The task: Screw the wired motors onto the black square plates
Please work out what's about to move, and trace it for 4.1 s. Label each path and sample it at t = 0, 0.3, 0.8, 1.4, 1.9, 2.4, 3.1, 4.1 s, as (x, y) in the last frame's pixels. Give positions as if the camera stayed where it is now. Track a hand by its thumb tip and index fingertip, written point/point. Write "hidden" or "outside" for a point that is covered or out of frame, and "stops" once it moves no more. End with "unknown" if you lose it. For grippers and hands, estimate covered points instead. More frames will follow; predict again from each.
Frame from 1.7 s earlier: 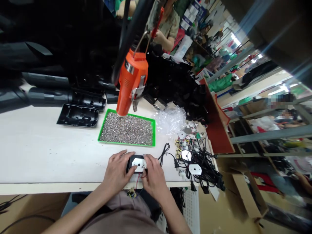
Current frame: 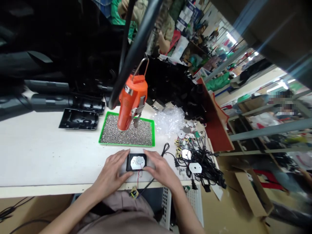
orange electric screwdriver: (132, 101) (132, 101) (146, 99) (182, 128) (176, 144) (185, 149) (180, 152) (187, 151)
left hand: (129, 167)/(129, 150) (130, 131)/(130, 128) (129, 127)/(129, 130) (127, 135)/(128, 141) (127, 146)/(128, 152) (128, 146)/(129, 152) (131, 147)/(130, 154) (136, 155)/(134, 156)
right hand: (147, 163)/(143, 150) (138, 101)/(127, 90) (124, 114)/(126, 105) (165, 129)/(156, 113) (159, 149)/(154, 124) (167, 155)/(163, 126) (160, 160)/(156, 130) (174, 158)/(160, 131)

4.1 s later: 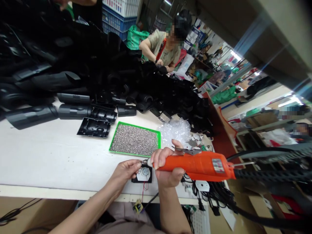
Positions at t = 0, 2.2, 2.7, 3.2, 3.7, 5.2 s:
orange electric screwdriver: (195, 165) hidden (200, 184) (194, 183) (195, 173) (186, 160)
left hand: (144, 165)/(142, 166) (146, 173)/(148, 173) (139, 180)/(142, 166) (141, 183)/(143, 168) (147, 176)/(148, 164) (146, 174)/(147, 167)

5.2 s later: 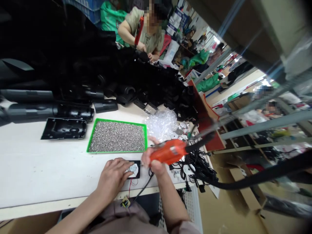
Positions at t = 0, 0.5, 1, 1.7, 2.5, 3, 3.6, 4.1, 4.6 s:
orange electric screwdriver: (167, 153) (176, 147) (167, 144) (156, 160) (155, 156) (160, 153) (166, 151) (169, 147) (168, 157)
left hand: (131, 170)/(133, 163) (135, 133)/(132, 136) (118, 139)/(122, 128) (118, 172)/(115, 156) (131, 195)/(140, 186) (135, 193)/(141, 181) (137, 187)/(140, 182) (123, 134)/(123, 137) (123, 170)/(122, 171)
right hand: (151, 161)/(148, 144) (154, 153)/(156, 133) (146, 152)/(148, 130) (139, 169)/(140, 138) (138, 165)/(136, 143) unknown

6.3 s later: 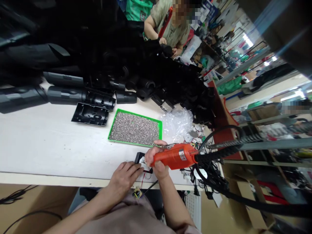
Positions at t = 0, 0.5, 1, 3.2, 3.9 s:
orange electric screwdriver: (175, 157) (182, 160) (192, 164) (170, 167) (162, 110)
left hand: (134, 172)/(143, 169) (136, 172)/(144, 169) (140, 166)/(143, 166) (133, 170)/(141, 167) (141, 168)/(145, 151)

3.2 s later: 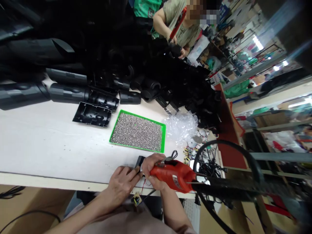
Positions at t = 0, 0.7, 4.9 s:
orange electric screwdriver: (173, 175) (167, 114) (167, 114)
left hand: (134, 175)/(142, 172) (142, 173)/(147, 155) unknown
right hand: (145, 180)/(146, 173) (146, 167)/(147, 162) (185, 126)/(185, 118)

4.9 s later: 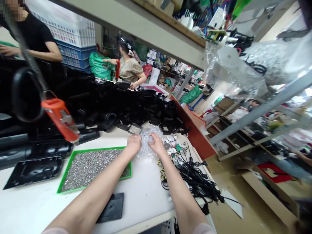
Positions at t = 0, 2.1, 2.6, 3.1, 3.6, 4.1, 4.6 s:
wired motor with white mount: hidden hidden (179, 147) (191, 148) (187, 156) (157, 167) (140, 180)
right hand: (150, 143)/(147, 135) (179, 191)/(174, 189) (180, 142)/(182, 141) (200, 141)/(198, 141) (231, 156)/(221, 149) (179, 161)/(175, 157) (138, 195)/(135, 196)

